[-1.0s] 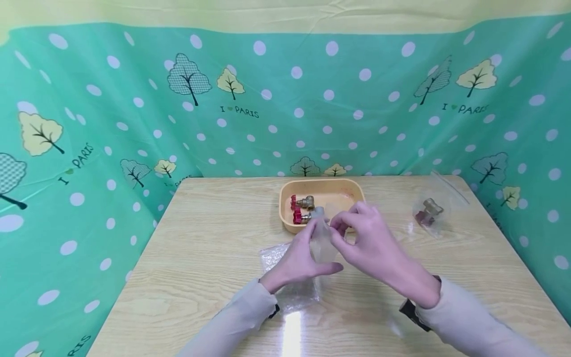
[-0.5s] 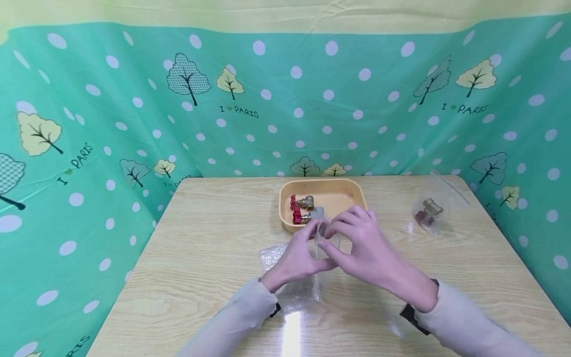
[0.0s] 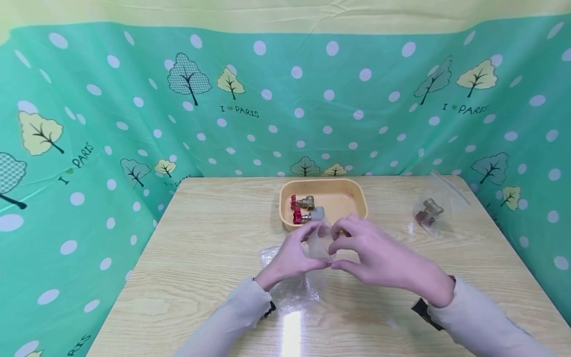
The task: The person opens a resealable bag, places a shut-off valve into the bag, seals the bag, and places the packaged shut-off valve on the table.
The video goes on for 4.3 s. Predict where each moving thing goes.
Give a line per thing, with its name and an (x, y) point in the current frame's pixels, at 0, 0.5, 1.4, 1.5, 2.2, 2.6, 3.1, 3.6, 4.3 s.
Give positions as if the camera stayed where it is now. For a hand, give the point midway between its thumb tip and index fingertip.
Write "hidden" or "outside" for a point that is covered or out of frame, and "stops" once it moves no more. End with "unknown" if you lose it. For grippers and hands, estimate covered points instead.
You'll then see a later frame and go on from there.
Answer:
left hand: (329, 246) (329, 246) (322, 246) (321, 246) (318, 246) stops
right hand: (328, 264) (328, 259) (326, 241) (331, 232) (348, 185) (340, 175) (327, 186) (318, 208) (321, 216)

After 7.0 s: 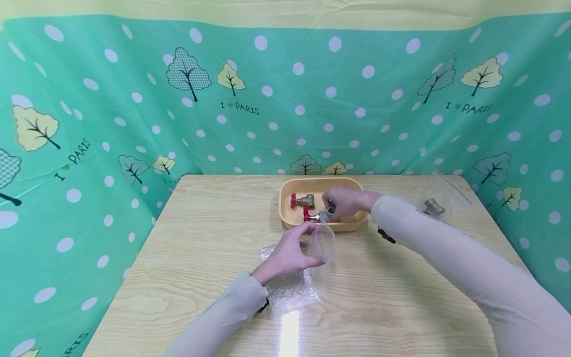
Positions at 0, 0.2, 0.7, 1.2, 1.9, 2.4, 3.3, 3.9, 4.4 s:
gray shut-off valve with red handwheel: (319, 215) (317, 214) (316, 210) (320, 206) (334, 194) (338, 199) (334, 225) stops
left hand: (321, 247) (320, 248) (320, 248) (318, 247) (319, 246) (320, 245) (321, 242) (328, 241) (329, 238)
right hand: (328, 218) (327, 217) (317, 211) (320, 204) (335, 192) (341, 198) (339, 219) stops

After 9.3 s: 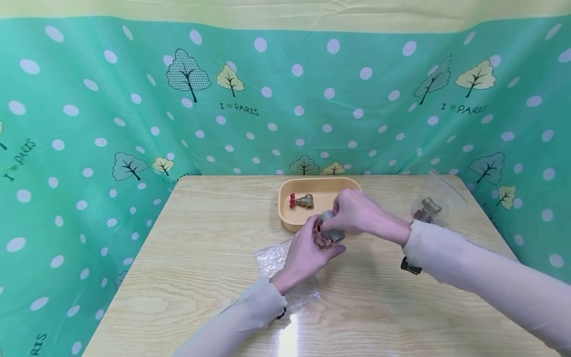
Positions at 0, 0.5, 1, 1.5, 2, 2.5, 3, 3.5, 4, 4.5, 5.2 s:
right hand: (332, 228) (331, 230) (331, 228) (330, 230) (329, 231) (330, 232) (326, 237) stops

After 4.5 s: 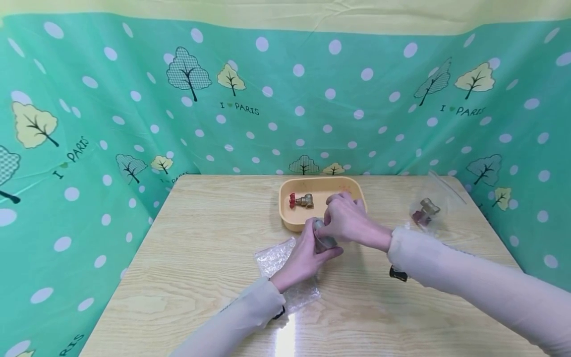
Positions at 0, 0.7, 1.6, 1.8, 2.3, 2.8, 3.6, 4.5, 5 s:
gray shut-off valve with red handwheel: (325, 238) (325, 239) (325, 239) (325, 239) (323, 240) (320, 247) (320, 246) (327, 252) (327, 253)
left hand: (331, 236) (332, 236) (333, 234) (334, 235) (331, 234) (315, 227) (312, 227) (312, 240) (319, 246)
right hand: (322, 234) (326, 232) (326, 236) (325, 238) (321, 238) (322, 230) (335, 247) (348, 238) (338, 244)

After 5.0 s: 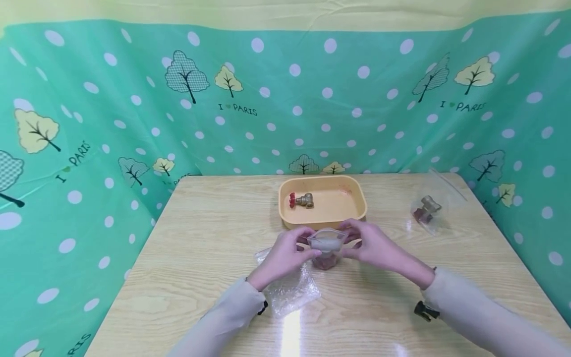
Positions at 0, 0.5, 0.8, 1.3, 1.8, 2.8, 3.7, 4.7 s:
left hand: (318, 246) (320, 251) (322, 249) (312, 248) (309, 245) stops
right hand: (337, 243) (335, 247) (338, 247) (340, 249) (345, 243) (316, 245) (308, 245) (313, 245)

